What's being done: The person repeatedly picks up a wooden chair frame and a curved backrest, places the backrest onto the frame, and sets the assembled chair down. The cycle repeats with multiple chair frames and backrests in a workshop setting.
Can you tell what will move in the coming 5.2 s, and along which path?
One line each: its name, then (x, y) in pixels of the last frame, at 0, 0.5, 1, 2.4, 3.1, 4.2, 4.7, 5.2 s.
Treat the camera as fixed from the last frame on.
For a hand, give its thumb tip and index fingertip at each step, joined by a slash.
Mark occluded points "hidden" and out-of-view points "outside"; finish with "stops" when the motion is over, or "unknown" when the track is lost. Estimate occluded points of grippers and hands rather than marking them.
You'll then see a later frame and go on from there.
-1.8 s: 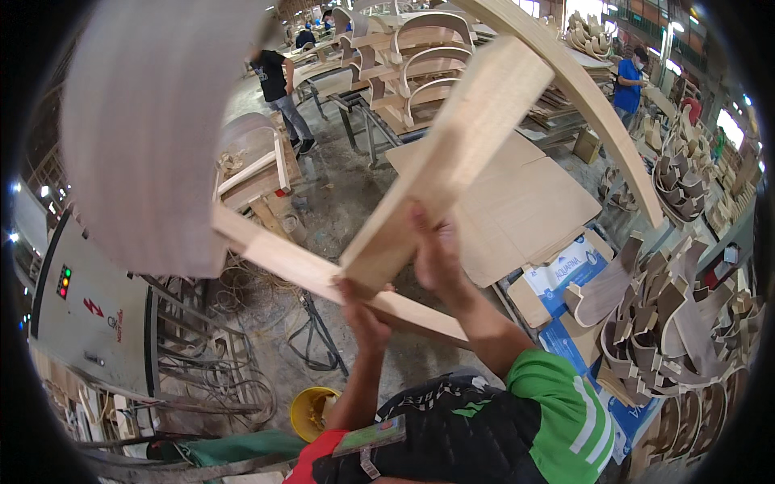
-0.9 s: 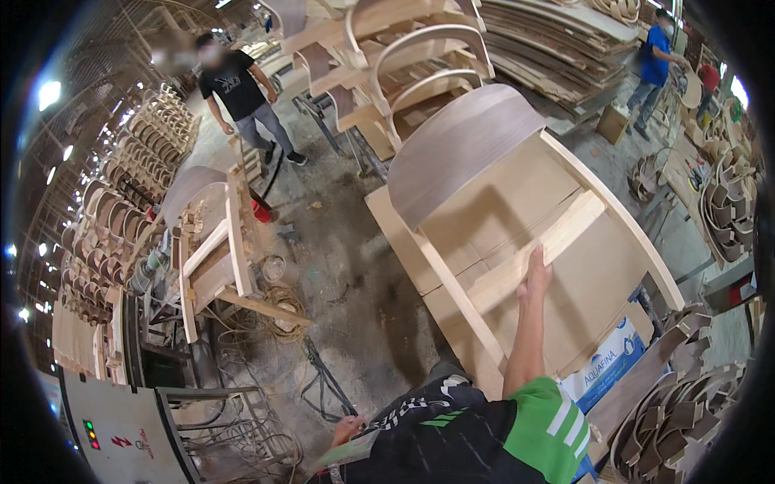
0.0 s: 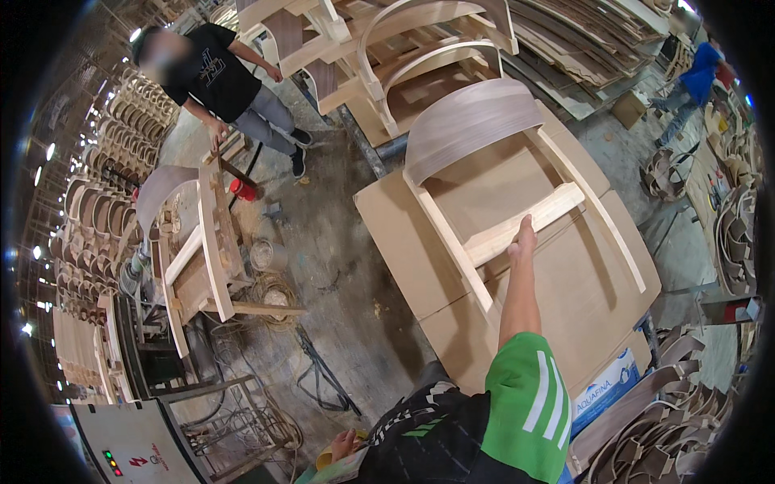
left hand: (355, 424)/(354, 430) (368, 416)/(371, 417) (378, 449)/(385, 451) outside outside unknown
right hand: (531, 212)/(528, 214) (486, 299)/(502, 288) (501, 322)/(513, 306) (406, 462)/(406, 459) outside outside unknown

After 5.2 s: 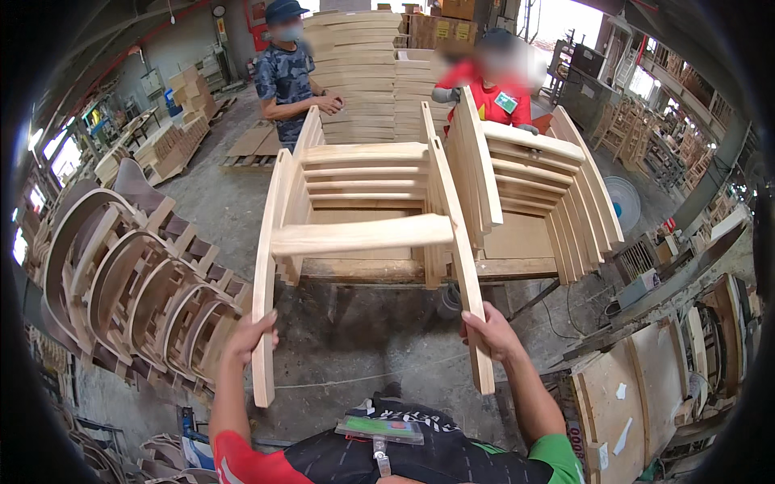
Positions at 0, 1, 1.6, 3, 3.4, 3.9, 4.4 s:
H-shaped light wooden chair frame: (361, 235) (466, 382) (588, 474) (603, 460) outside outside (608, 455)
left hand: (274, 314)/(273, 321) (348, 394)/(342, 390) (544, 446)/(534, 442) (617, 448)/(623, 437) outside outside outside
right hand: (462, 315)/(466, 311) (518, 464)/(540, 451) outside outside outside unknown

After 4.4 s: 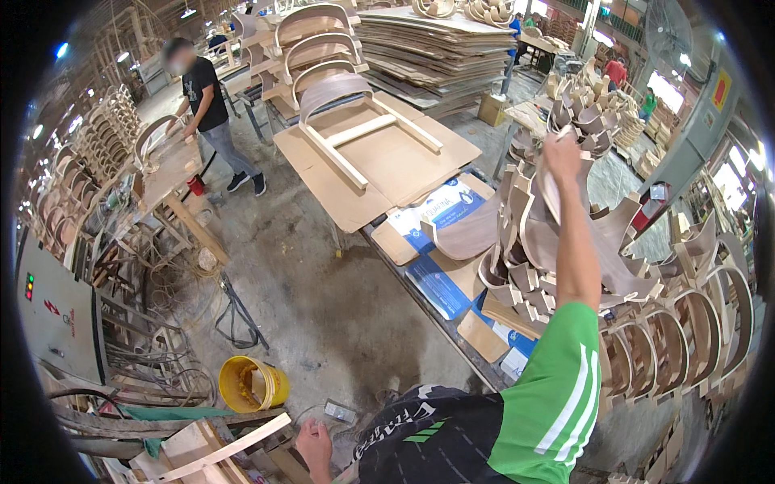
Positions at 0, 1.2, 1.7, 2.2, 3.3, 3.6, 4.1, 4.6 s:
curved brown plywood backrest: (551, 184) (217, 229) (201, 372) (187, 467) outside outside outside outside
left hand: (323, 422)/(314, 417) (302, 363)/(301, 358) (237, 471)/(217, 473) outside unknown
right hand: (559, 128)/(573, 133) (351, 135)/(326, 148) (259, 300)/(238, 270) (189, 390)/(177, 374) (151, 472)/(142, 465) (154, 467)/(141, 459) (154, 463)/(141, 453) (147, 474)/(138, 469)

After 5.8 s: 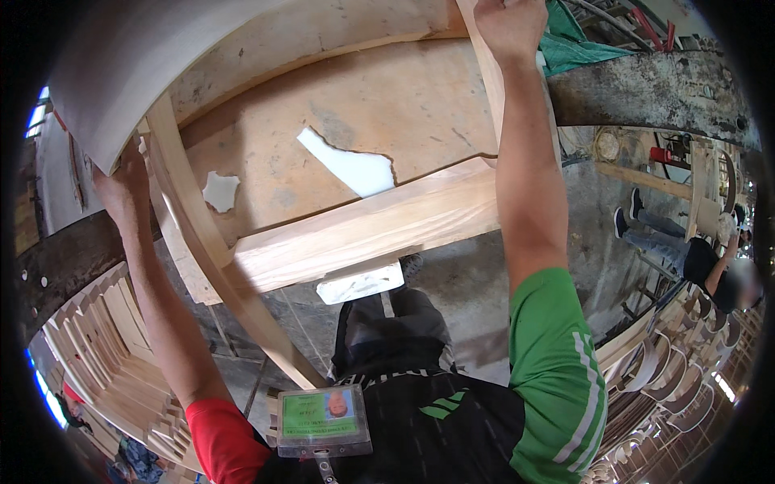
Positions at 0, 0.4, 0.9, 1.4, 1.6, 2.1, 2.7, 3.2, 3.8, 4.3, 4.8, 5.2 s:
curved brown plywood backrest: (163, 42) (168, 39) (93, 90) (74, 98) (67, 117) (85, 85) outside (173, 19) outside outside outside outside
left hand: (125, 136)/(114, 133) (125, 132)/(112, 132) (117, 160)/(117, 171) (85, 170)/(87, 172) (97, 138)/(97, 139) (111, 105)/(112, 104) (122, 112)/(104, 98) (129, 109)/(118, 111) (128, 112)/(121, 118) (132, 120)/(108, 115) (144, 117)/(118, 100) unknown
right hand: outside outside outside outside outside outside outside outside (491, 12)/outside outside unknown

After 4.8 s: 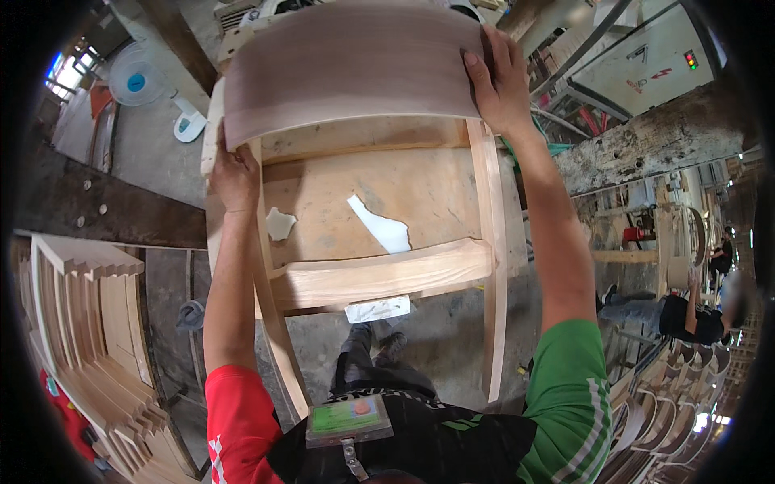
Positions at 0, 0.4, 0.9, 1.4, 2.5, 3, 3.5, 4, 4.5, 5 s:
H-shaped light wooden chair frame: (381, 276) (381, 276) (381, 276) (383, 259) (357, 131) (356, 110) (355, 112) (358, 112) (356, 111) (357, 106)
curved brown plywood backrest: (357, 67) (356, 61) (366, 61) (375, 57) outside outside outside outside outside outside
left hand: (239, 143)/(222, 119) (129, 45)/(122, 28) (268, 51)/(237, 24) (295, 396)/(293, 391) (263, 304)/(277, 314) (259, 279)/(275, 292) (259, 281)/(275, 293) (260, 281)/(276, 294) (257, 282)/(275, 296) (252, 282)/(269, 300)
right hand: (467, 57)/(486, 24) (474, 60)/(492, 30) (464, 60)/(485, 29) (492, 347)/(499, 334) (494, 248)/(489, 260) (494, 230)/(488, 237) (492, 230)/(488, 234) (492, 232)/(487, 235) (494, 230)/(488, 238) (501, 230)/(496, 238)

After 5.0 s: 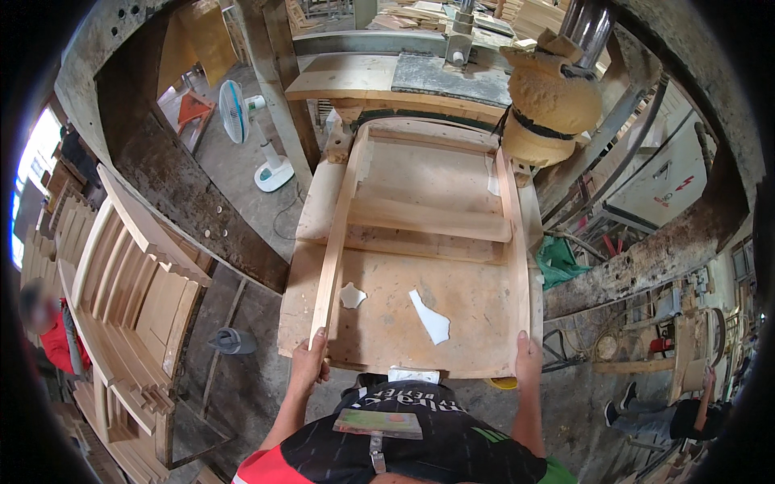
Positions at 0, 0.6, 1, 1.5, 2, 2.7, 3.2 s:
curved brown plywood backrest: (432, 121) (429, 121) (421, 118) (442, 130) (397, 126) (400, 123) (467, 129)
left hand: (320, 331)/(326, 350) (322, 333)/(327, 351) (323, 326)/(330, 341) (319, 322)/(329, 337) stops
right hand: (522, 333)/(517, 339) (520, 334)/(515, 338) (512, 333)/(505, 340) (511, 332)/(499, 339) stops

